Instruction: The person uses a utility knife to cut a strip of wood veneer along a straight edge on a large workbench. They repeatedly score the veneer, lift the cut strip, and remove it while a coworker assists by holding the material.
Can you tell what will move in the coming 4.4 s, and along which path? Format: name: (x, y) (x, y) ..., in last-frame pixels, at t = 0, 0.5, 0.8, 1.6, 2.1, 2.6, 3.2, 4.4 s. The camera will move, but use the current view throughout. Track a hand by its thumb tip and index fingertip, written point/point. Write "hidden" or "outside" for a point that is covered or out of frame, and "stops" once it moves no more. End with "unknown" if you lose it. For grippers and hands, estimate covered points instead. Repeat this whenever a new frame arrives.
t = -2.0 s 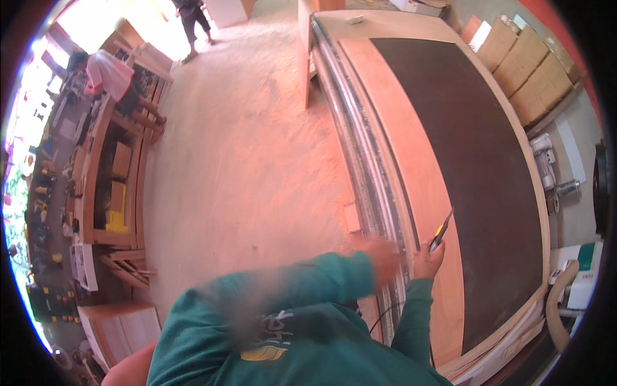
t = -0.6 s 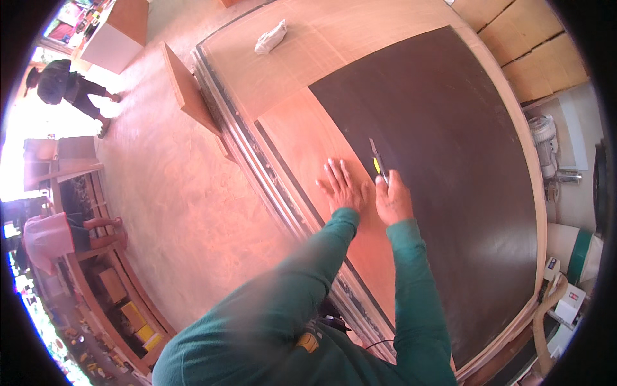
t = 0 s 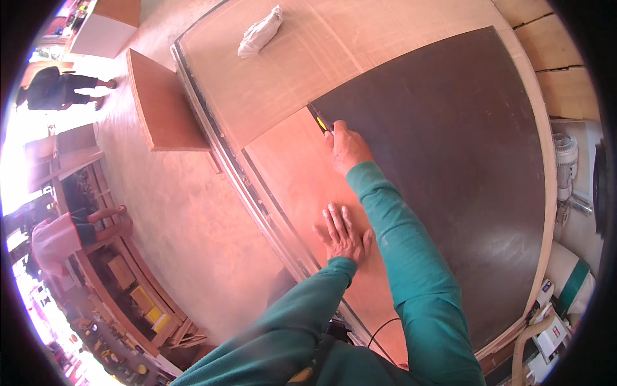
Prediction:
yellow and black utility knife: (321, 123) (316, 118) (314, 115) (391, 252) (415, 309) (422, 325) (333, 122) (351, 173)
left hand: (366, 231)/(342, 208) (365, 231)/(340, 207) (353, 227)/(339, 204) (356, 215)/(339, 194) (358, 213)/(340, 191) (355, 210)/(336, 189) (359, 221)/(340, 199) (356, 218)/(339, 196)
right hand: (329, 133)/(339, 134) (324, 132)/(334, 132) (323, 129)/(329, 126) (397, 266)/(404, 264) (416, 316)/(423, 315) (425, 331)/(430, 328) (335, 132)/(345, 134) (355, 191)/(357, 184)

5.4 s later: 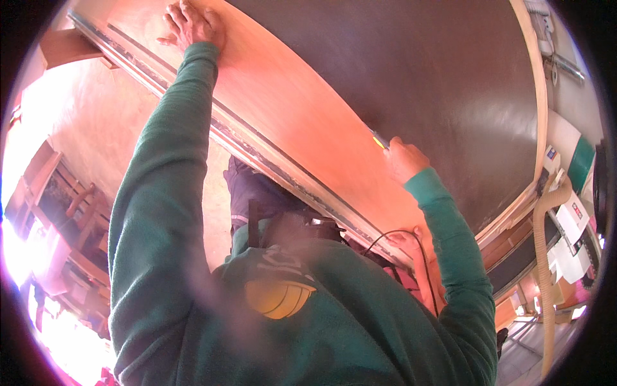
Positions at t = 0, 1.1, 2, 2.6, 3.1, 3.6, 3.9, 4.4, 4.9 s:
yellow and black utility knife: (381, 141) outside outside (264, 24) (264, 21) (293, 49) (348, 101) (398, 165) (421, 175)
left hand: (209, 9)/outside (227, 25)/(196, 12) (228, 26)/(198, 13) (223, 20)/(193, 7) (321, 107)/(294, 84) (314, 103)/(291, 83) stops
right hand: (388, 154)/(398, 153) outside outside (280, 36)/(285, 30) (276, 36)/(280, 31) (308, 69)/(308, 61) (358, 115)/(368, 112) (408, 181)/(413, 175) (425, 188)/(432, 185)

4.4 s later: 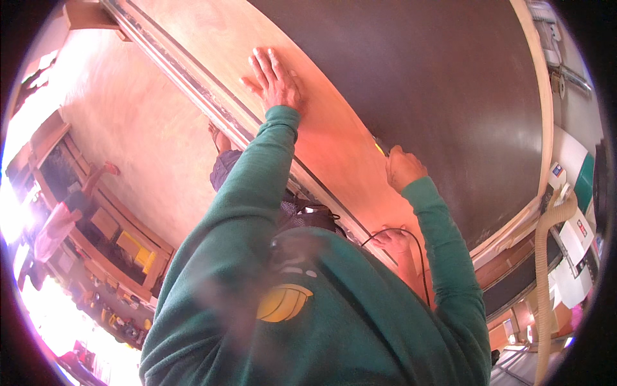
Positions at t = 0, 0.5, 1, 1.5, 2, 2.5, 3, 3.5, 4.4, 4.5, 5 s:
yellow and black utility knife: (382, 148) (407, 160) (332, 164) (239, 192) (221, 146) (261, 122) (255, 103) (305, 62) (237, 207) (236, 210) (240, 216)
long light plywood board: (323, 135) (323, 135) (323, 135) (293, 85) (310, 100) (299, 80) (314, 77) (349, 54) (366, 3) (363, 2) (417, 55)
narrow dark veneer strip: hidden hidden hidden hidden hidden (123, 244) (123, 244) (123, 244) (123, 244) (123, 244) (135, 29)
left hand: (292, 72)/(269, 50) (298, 74)/(273, 51) (310, 77)/(283, 49) (197, 51)/(248, 3) (198, 48)/(253, 7) (194, 39)/(254, 4) (203, 5)/outside outside outside outside outside
right hand: (392, 165)/(399, 161) (411, 173)/(420, 172) (311, 170)/(324, 176) (229, 194)/(235, 202) (209, 145)/(214, 153) (252, 106)/(248, 112) (251, 91)/(261, 96) (296, 37)/(302, 55) (231, 193)/(238, 196) (228, 197)/(231, 201) (229, 205)/(231, 210)

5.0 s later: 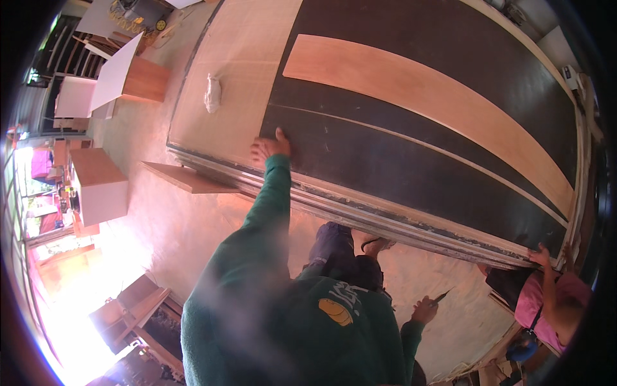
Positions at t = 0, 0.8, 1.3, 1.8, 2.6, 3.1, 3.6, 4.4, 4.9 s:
yellow and black utility knife: (440, 298) (437, 292) (417, 294) (389, 311) (354, 339) (350, 330) (334, 341) (367, 344) (444, 330)
narrow dark veneer strip: (415, 179) (429, 191) (493, 236) (485, 253) (483, 278) (486, 267) (509, 286) hidden hidden
left hand: (282, 130)/(259, 135) (287, 158)/(275, 147) (295, 148)/(288, 147) (308, 137)/(304, 135) (316, 114)/(311, 112) (348, 157)/(353, 150) (404, 203)/(404, 202) (365, 252)/(360, 254) (448, 152)/(437, 152)
right hand: (428, 296)/(429, 299) (425, 293)/(427, 294) (406, 298)/(408, 305) (380, 309)/(379, 314) (346, 336)/(345, 338) (338, 325)/(336, 328) (321, 332)/(321, 336) (361, 339)/(358, 339) (444, 323)/(440, 323)

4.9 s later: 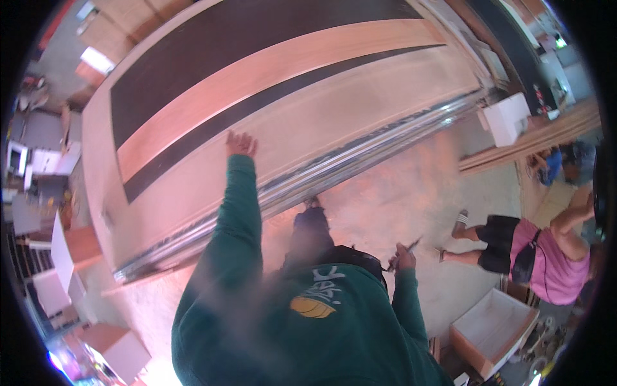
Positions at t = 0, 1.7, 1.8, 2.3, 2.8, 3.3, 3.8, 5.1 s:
yellow and black utility knife: (409, 249) (350, 81) (351, 79) (330, 87) (332, 89) (338, 102) (345, 123) (352, 133)
large dark veneer sheet: (236, 46) (268, 33) (267, 33) (253, 41) (252, 39) (253, 51) (261, 67) (275, 73)
left hand: (228, 131)/(237, 136) (231, 126)/(236, 131) (231, 130)/(233, 137) (229, 128)/(235, 128) (234, 129)/(237, 129) (235, 148)/(243, 149) (245, 173)/(242, 175) (250, 180)/(255, 181)
right hand: (400, 244)/(398, 246) (334, 80)/(334, 88) (334, 77)/(336, 88) (314, 85)/(315, 98) (318, 91)/(318, 99) (323, 104)/(323, 111) (332, 123)/(334, 132) (338, 135)/(344, 146)

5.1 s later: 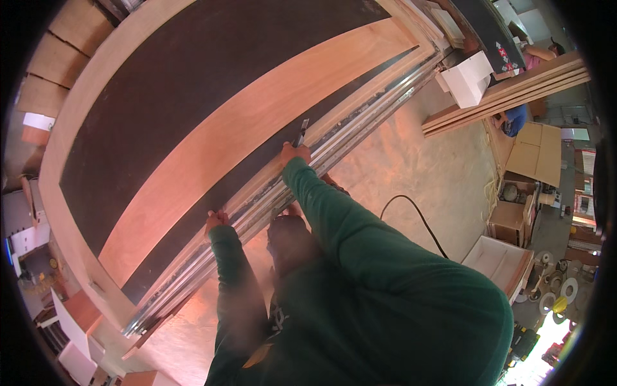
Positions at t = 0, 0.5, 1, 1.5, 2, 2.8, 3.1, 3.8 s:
yellow and black utility knife: (300, 136) (295, 141) (368, 113) (395, 66) (411, 37) (417, 39) (416, 38) hidden
long light plywood board: (236, 130) (236, 130) (236, 130) (236, 130) (271, 107) (289, 82) (289, 75) (264, 98)
large dark veneer sheet: (202, 92) (210, 90) (226, 68) stops
left hand: (209, 212)/(215, 211) (204, 216)/(210, 216) (208, 239)/(216, 245) (277, 202)/(250, 200) (315, 114)/(300, 68) (307, 85)/(274, 69) (305, 83)/(272, 69) (304, 57)/(282, 74)
right hand: (286, 142)/(295, 151) (282, 145)/(291, 155) (361, 111)/(366, 119) (418, 67)/(422, 66) (401, 35)/(403, 40) (411, 37)/(410, 45) (412, 37)/(409, 45) (392, 33)/(394, 39)

